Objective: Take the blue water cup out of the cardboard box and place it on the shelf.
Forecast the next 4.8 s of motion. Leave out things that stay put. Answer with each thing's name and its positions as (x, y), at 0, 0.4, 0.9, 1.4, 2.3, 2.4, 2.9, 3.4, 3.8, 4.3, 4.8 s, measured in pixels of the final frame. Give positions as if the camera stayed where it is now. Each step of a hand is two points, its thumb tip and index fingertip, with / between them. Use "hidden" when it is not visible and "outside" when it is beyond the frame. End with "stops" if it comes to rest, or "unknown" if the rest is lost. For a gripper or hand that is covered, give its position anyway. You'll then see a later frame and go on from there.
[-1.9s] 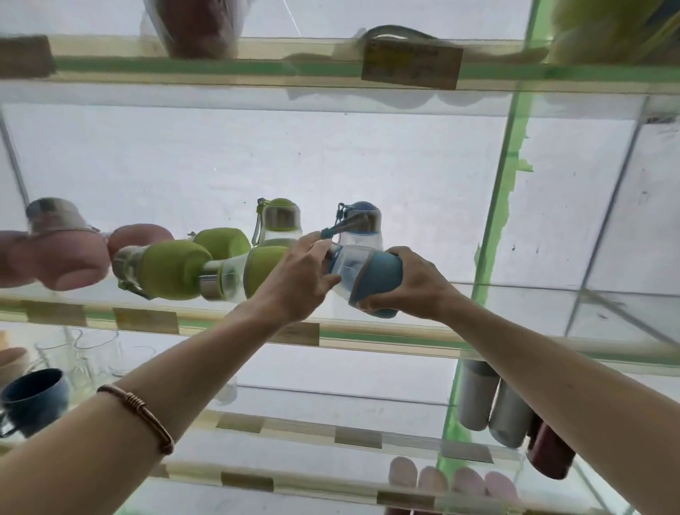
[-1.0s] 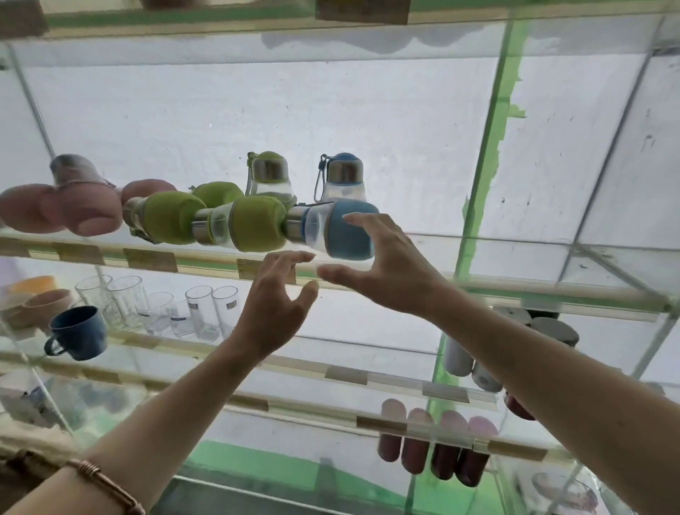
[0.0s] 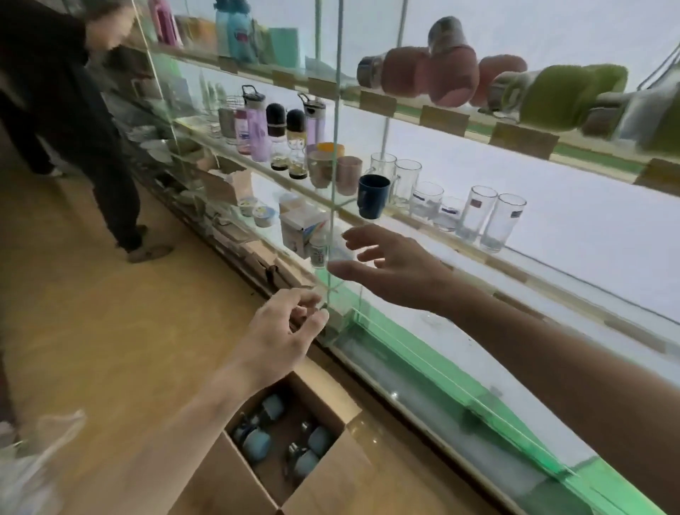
blue water cup with steel lid: (303, 462) (303, 462) (303, 462) (303, 462) (300, 464) (300, 467) (299, 453) (289, 396) (302, 344) (356, 297) (591, 289)
left hand: (324, 307)/(326, 297) (231, 372)/(235, 367) (219, 394)/(221, 394) (250, 426)/(251, 427) (291, 477)/(278, 475) (291, 478)/(278, 475) (299, 462)/(278, 460) (303, 407)/(283, 396) (309, 362)/(301, 342) (357, 329)/(342, 286) (608, 353)/(554, 267)
right hand: (325, 261)/(337, 234) (226, 329)/(244, 310) (228, 362)/(240, 352) (265, 414)/(277, 405) (284, 462)/(296, 445) (285, 465)/(297, 446) (283, 451)/(295, 436) (275, 384)/(292, 376) (296, 320)/(315, 321) (344, 263)/(371, 268) (595, 232)/(641, 235)

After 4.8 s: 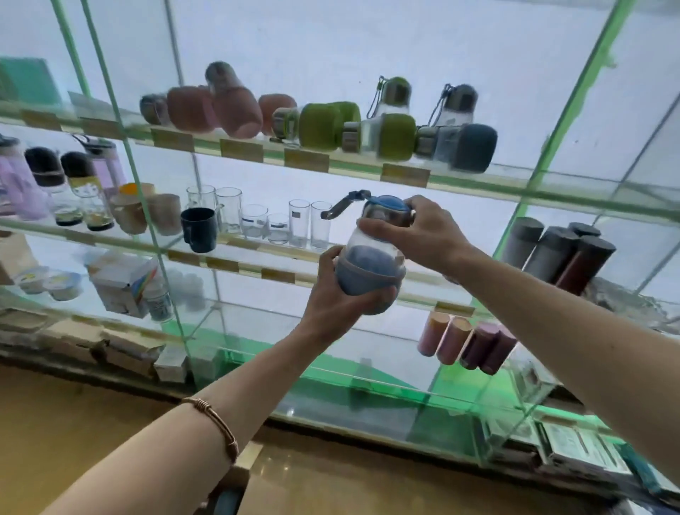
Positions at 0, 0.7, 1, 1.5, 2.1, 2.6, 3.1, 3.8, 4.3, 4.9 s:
blue water cup with steel lid: (374, 256) (549, 141) (571, 101) (535, 115) (508, 148) (515, 143) (516, 145) (516, 145) hidden hidden
left hand: (393, 294)/(351, 248) (560, 174)/(524, 128) (572, 131)/(553, 85) (521, 139)/(532, 89) (509, 160)/(507, 126) (522, 127)/(517, 108) (522, 128)/(521, 116) (471, 270)/(456, 258) (284, 339)/(274, 324) (123, 459)/(123, 447)
right hand: (359, 218)/(387, 214) (572, 91)/(578, 111) (597, 54)/(597, 77) (551, 100)/(550, 114) (527, 132)/(530, 141) (539, 121)/(556, 112) (553, 107)/(559, 98) (489, 218)/(471, 204) (259, 294)/(258, 269) (78, 405)/(102, 385)

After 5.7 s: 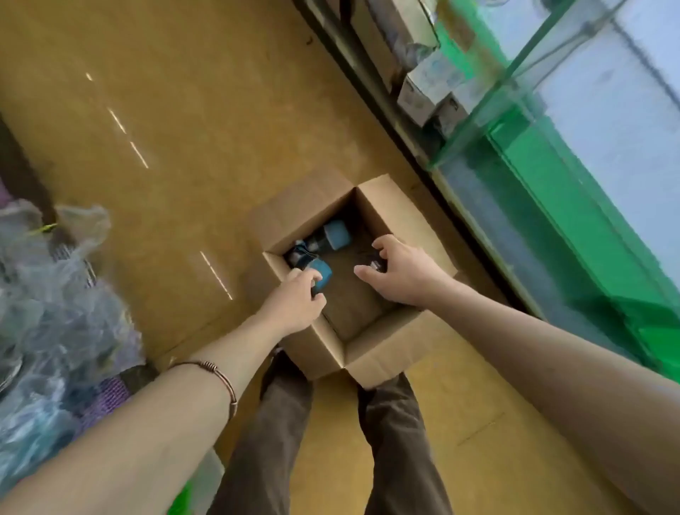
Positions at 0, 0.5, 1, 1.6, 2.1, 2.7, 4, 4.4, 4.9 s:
blue water cup with steel lid: (378, 265) (378, 265) (378, 265) (381, 282) (377, 287) (395, 310) hidden hidden hidden
left hand: (321, 288)/(321, 272) (351, 299)/(348, 290) (376, 271)/(362, 268) (388, 263)/(373, 266) (384, 267)/(370, 269) (390, 284)/(391, 288) unknown
right hand: (354, 261)/(373, 239) (367, 289)/(381, 278) (376, 292)/(395, 273) (374, 300)/(396, 274) (369, 300)/(391, 284) (391, 339)/(411, 302) unknown

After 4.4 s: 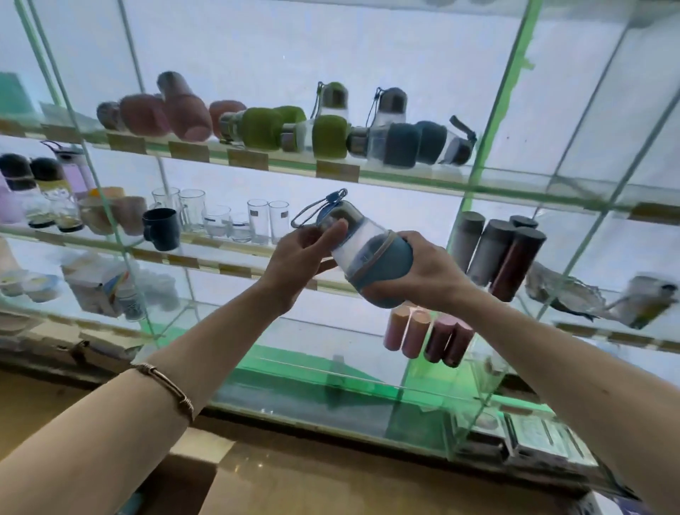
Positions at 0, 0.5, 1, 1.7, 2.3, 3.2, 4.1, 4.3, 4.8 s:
blue water cup with steel lid: (367, 253) (475, 185) (487, 130) (470, 141) (472, 145) (498, 141) hidden hidden hidden
left hand: (342, 227)/(346, 233) (455, 159)/(448, 172) (472, 113)/(453, 105) (449, 144)/(436, 117) (447, 171)/(437, 134) (412, 203)/(405, 183) (89, 323)/(90, 318) (46, 378)/(47, 372) (15, 426)/(16, 429)
right hand: (367, 289)/(385, 244) (468, 217)/(490, 178) (484, 155)/(506, 120) (466, 167)/(477, 136) (471, 163)/(486, 125) (433, 185)/(430, 153) (49, 289)/(70, 257) outside/(21, 307) (16, 385)/(27, 369)

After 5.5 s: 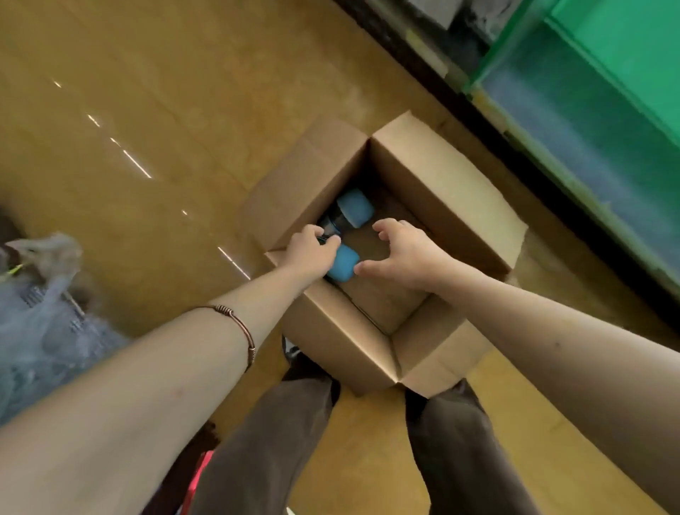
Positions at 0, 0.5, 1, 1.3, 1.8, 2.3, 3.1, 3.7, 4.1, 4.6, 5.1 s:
blue water cup with steel lid: (337, 260) (337, 260) (331, 259) (329, 261) (365, 280) (437, 283) hidden hidden hidden hidden hidden
left hand: (335, 233)/(321, 227) (326, 240)/(306, 231) (327, 239)/(305, 245) (330, 239)/(305, 245) (368, 256)/(349, 261) (438, 268)/(416, 255) unknown
right hand: (354, 267)/(373, 224) (339, 273)/(356, 241) (329, 282)/(344, 249) (328, 281)/(341, 253) (371, 306)/(377, 265) (450, 336)/(448, 269) unknown

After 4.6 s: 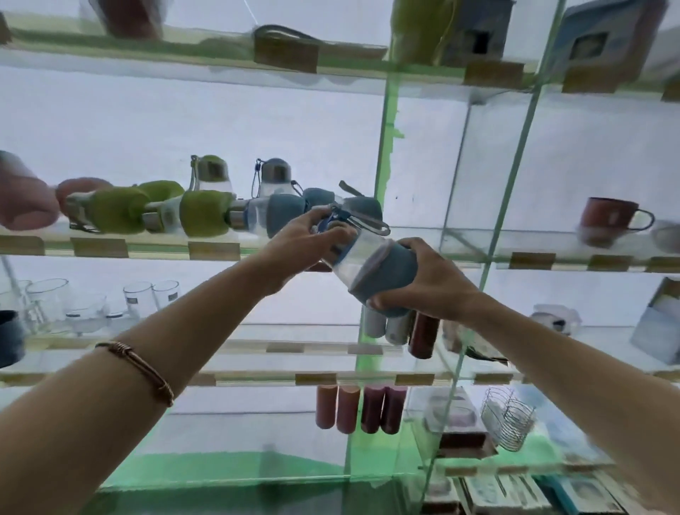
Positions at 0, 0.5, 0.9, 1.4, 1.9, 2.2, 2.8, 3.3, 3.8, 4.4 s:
blue water cup with steel lid: (372, 265) (415, 209) (414, 199) (401, 214) (405, 210) (413, 208) (413, 208) (413, 208) hidden hidden
left hand: (352, 234)/(350, 217) (400, 185)/(398, 172) (400, 189)/(396, 172) (389, 204)/(391, 196) (395, 192)/(395, 186) (395, 196)/(397, 187) (388, 249)/(385, 242) (240, 364)/(239, 351) outside outside
right hand: (370, 299)/(387, 246) (414, 230)/(423, 192) (415, 219)/(421, 187) (410, 227)/(414, 195) (406, 208)/(425, 180) (410, 200)/(427, 178) (408, 209)/(407, 193) (224, 305)/(222, 282) outside outside

